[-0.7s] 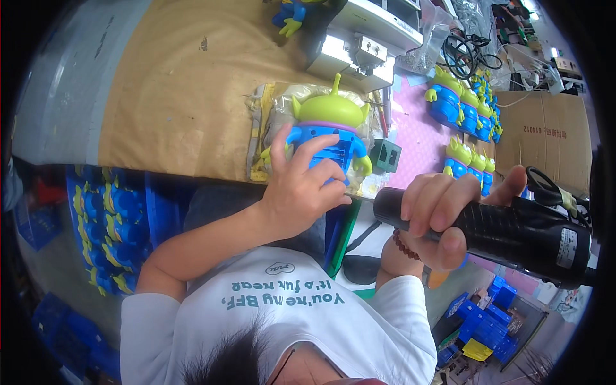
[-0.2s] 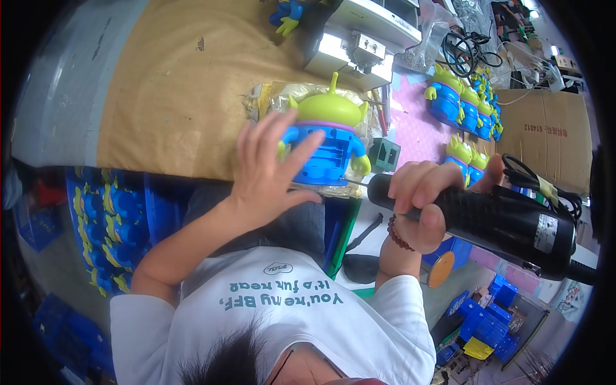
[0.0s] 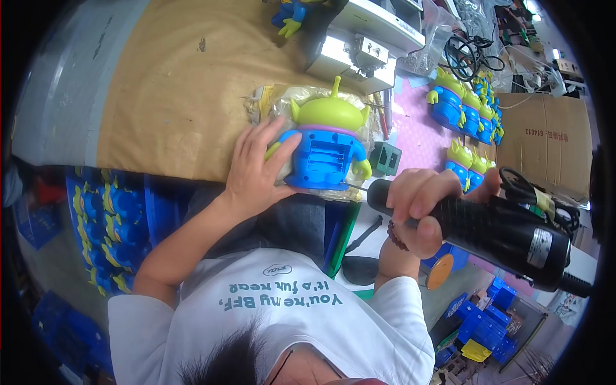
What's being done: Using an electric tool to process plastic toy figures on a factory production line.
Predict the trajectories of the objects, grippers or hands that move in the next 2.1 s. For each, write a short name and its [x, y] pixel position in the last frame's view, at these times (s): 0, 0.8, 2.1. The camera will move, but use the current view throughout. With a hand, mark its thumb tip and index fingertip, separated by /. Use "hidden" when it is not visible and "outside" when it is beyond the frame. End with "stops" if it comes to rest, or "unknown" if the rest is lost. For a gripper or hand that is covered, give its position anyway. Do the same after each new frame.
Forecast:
black electric screwdriver: [476, 229] [447, 240] [468, 199]
left hand: [301, 184]/[299, 134] [299, 183]/[285, 138] [304, 182]/[291, 136]
right hand: [428, 238]/[497, 156] [369, 228]/[398, 209] [375, 196]/[469, 88]

